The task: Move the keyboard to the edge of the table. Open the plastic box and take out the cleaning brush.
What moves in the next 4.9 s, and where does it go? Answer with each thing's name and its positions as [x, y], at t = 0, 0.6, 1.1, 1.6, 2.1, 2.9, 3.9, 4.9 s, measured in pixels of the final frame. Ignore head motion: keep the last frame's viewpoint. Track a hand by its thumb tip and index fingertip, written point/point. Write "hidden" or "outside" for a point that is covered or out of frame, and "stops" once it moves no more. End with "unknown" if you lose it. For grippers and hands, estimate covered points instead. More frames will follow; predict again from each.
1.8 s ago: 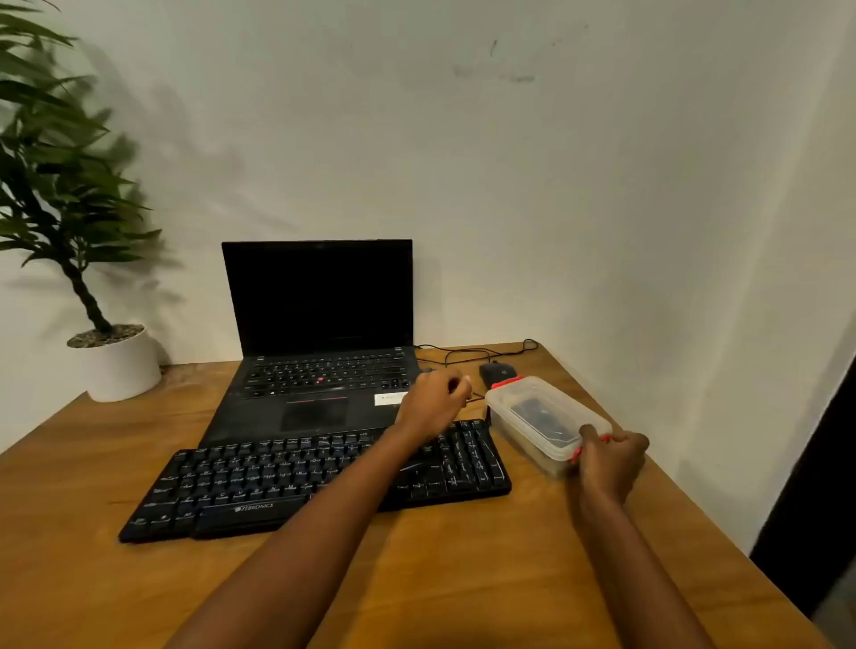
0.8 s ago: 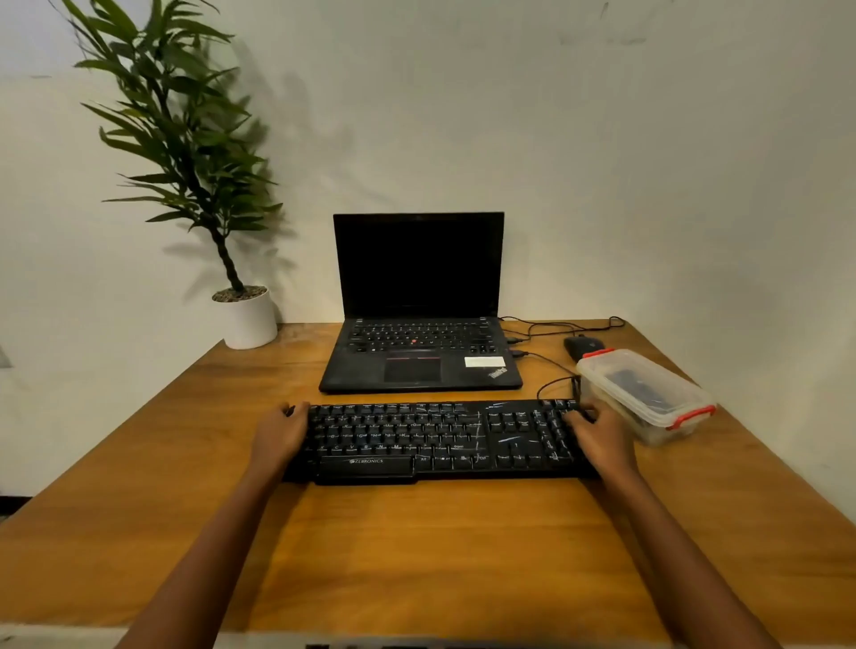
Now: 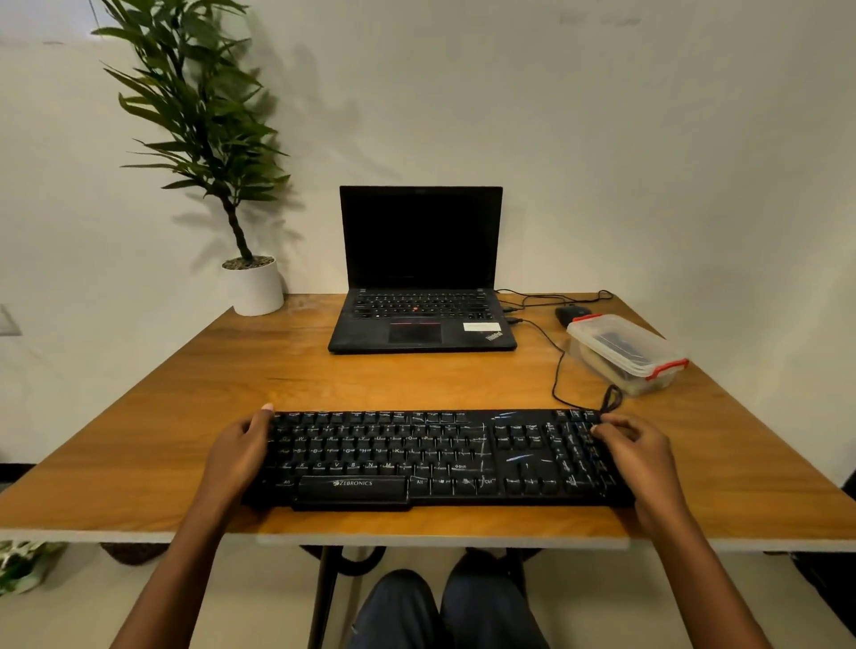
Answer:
black wired keyboard: [439, 458] [420, 463] stops
clear plastic box with red latches: [625, 361] [622, 361] [624, 368] [610, 368] [605, 367] [602, 363] [598, 362] [609, 344]
clear plastic lid: [626, 344] [626, 343] [628, 347] [616, 347] [612, 343] [668, 345] [669, 352] [669, 352]
black retractable cleaning brush: hidden hidden hidden hidden hidden [603, 355] [598, 354] [539, 389]
left hand: [270, 400]/[279, 428] [522, 312]/[522, 318] [585, 326]/[584, 339] [556, 326]/[558, 337] [544, 315]/[552, 329] [553, 336]/[555, 328] [552, 315]/[556, 310] [544, 392]/[534, 362]
right hand: [595, 424]/[594, 413] [665, 353]/[676, 363] [684, 355]/[674, 357] [676, 361]/[658, 362] [622, 374]/[627, 331] [714, 336]/[703, 341] [590, 365]/[588, 338] [521, 408]/[550, 358]

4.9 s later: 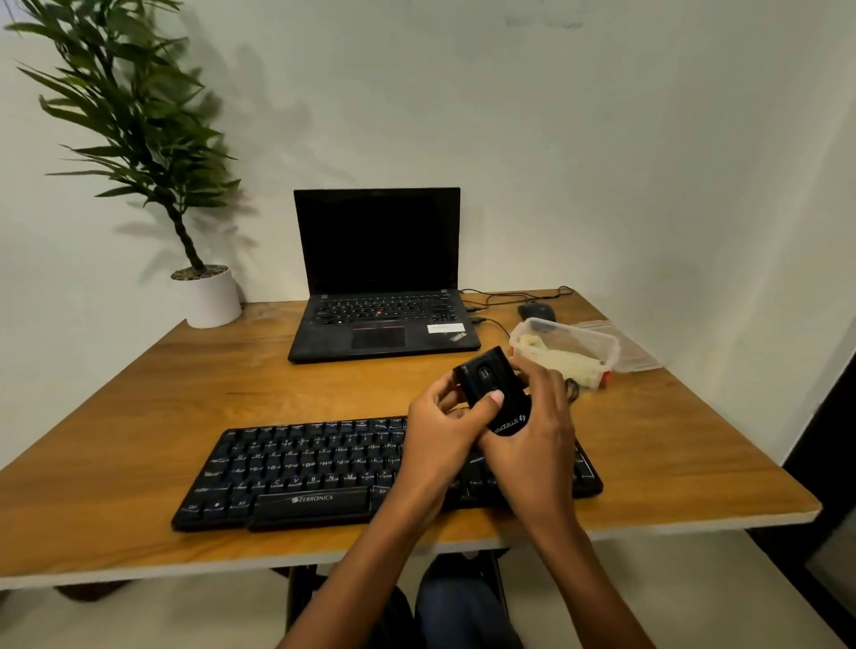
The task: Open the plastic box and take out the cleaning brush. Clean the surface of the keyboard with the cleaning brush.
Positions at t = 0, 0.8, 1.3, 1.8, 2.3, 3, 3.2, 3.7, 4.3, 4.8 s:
black retractable cleaning brush: [494, 391] [494, 401] [558, 390] [718, 383] [538, 360] [541, 368] [531, 376] [536, 374] [550, 372] [523, 377]
left hand: [499, 393]/[488, 363] [481, 379]/[486, 382] [562, 374]/[548, 375] [486, 446]/[471, 395] [496, 451]/[482, 400] [491, 452]/[479, 400] stops
right hand: [479, 410]/[504, 358] [465, 422]/[503, 372] [577, 387]/[561, 373] [750, 361]/[731, 371] [519, 369]/[523, 348] [522, 384]/[522, 360] [522, 391]/[519, 374] [521, 386]/[519, 365] [536, 379]/[529, 356] [516, 392]/[511, 374]

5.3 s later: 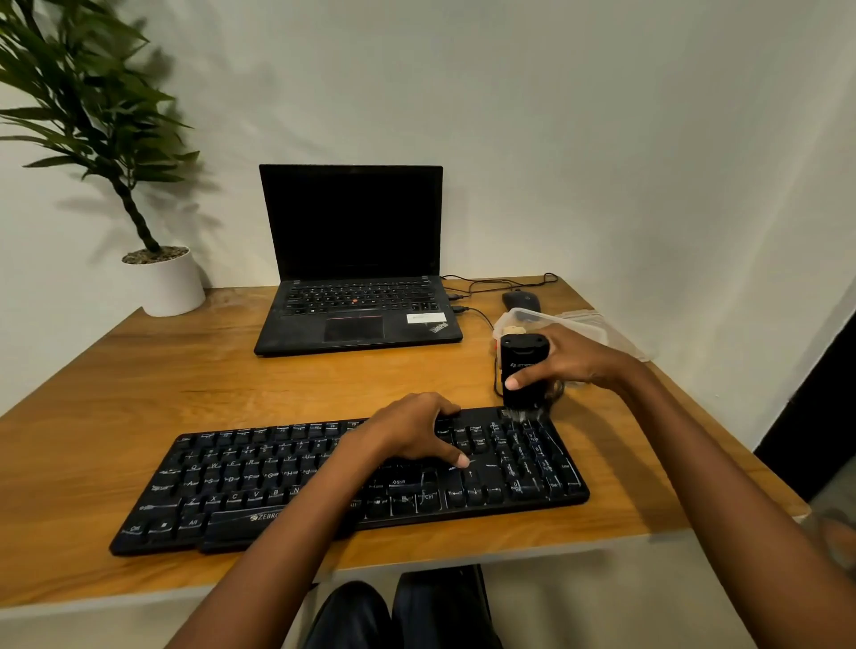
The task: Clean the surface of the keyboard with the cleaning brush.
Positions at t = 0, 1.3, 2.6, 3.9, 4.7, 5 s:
black retractable cleaning brush: [524, 373] [562, 382] [577, 408] [623, 462] [591, 412] [594, 424]
right hand: [507, 387]/[504, 363] [540, 374]/[558, 349] [553, 396]/[564, 381] [600, 432]/[613, 430] [568, 399]/[577, 381] [569, 409]/[580, 396]

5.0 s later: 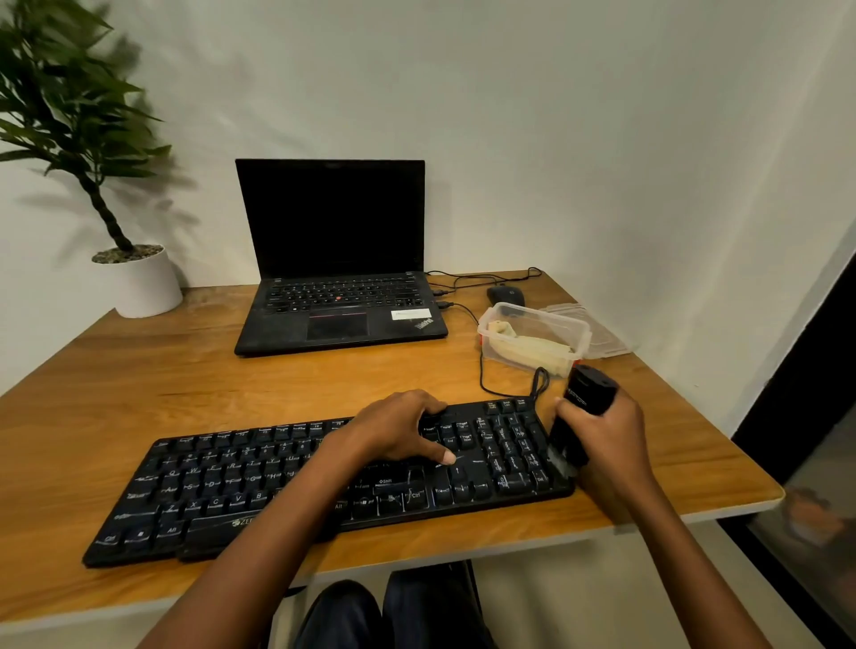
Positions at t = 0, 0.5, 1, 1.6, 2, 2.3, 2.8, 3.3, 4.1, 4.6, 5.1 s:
black retractable cleaning brush: [579, 416] [554, 395] [523, 370] [521, 375] [532, 374] [535, 377] [527, 383] [544, 385] [540, 395] [557, 403] [556, 412]
right hand: [554, 402]/[565, 389] [531, 388]/[539, 367] [498, 358]/[513, 338] [498, 367]/[509, 341] [511, 361]/[520, 336] [513, 365]/[523, 346] [505, 378]/[515, 365] [521, 373]/[533, 357] [515, 387]/[528, 379] [534, 387]/[543, 375] [529, 401]/[540, 386]

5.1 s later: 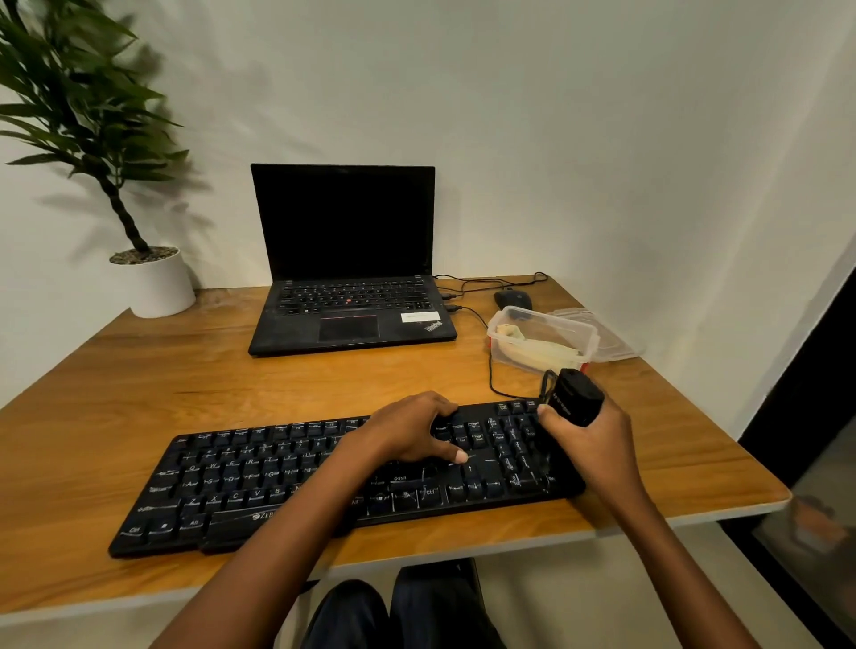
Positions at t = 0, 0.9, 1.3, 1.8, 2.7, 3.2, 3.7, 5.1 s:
black retractable cleaning brush: [568, 412] [563, 414] [535, 372] [550, 389] [526, 378] [525, 377] [519, 386] [533, 394]
right hand: [541, 402]/[553, 386] [540, 401]/[550, 392] [511, 360]/[525, 342] [526, 383]/[537, 380] [502, 372]/[517, 346] [498, 381]/[508, 356] [524, 413]/[508, 382] [510, 404]/[519, 378]

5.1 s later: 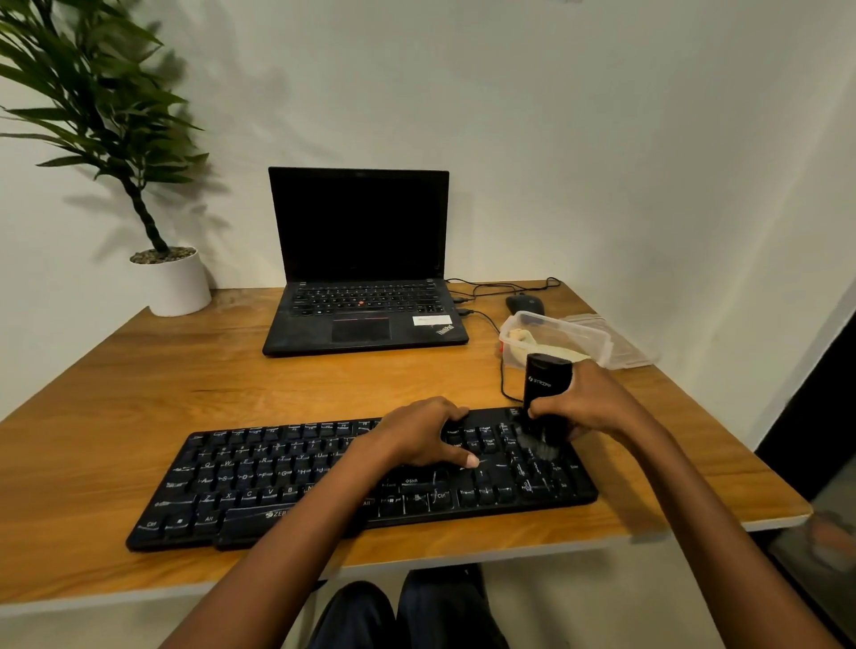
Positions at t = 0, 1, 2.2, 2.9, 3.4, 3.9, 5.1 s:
black retractable cleaning brush: [546, 400] [549, 398] [553, 407] [561, 408] [560, 414] [553, 405] [571, 428]
right hand: [523, 410]/[532, 384] [546, 422]/[539, 396] [529, 412]/[548, 410] [537, 416]/[556, 414] [535, 423]/[557, 425] [532, 408]/[549, 408] [548, 441]/[565, 423]

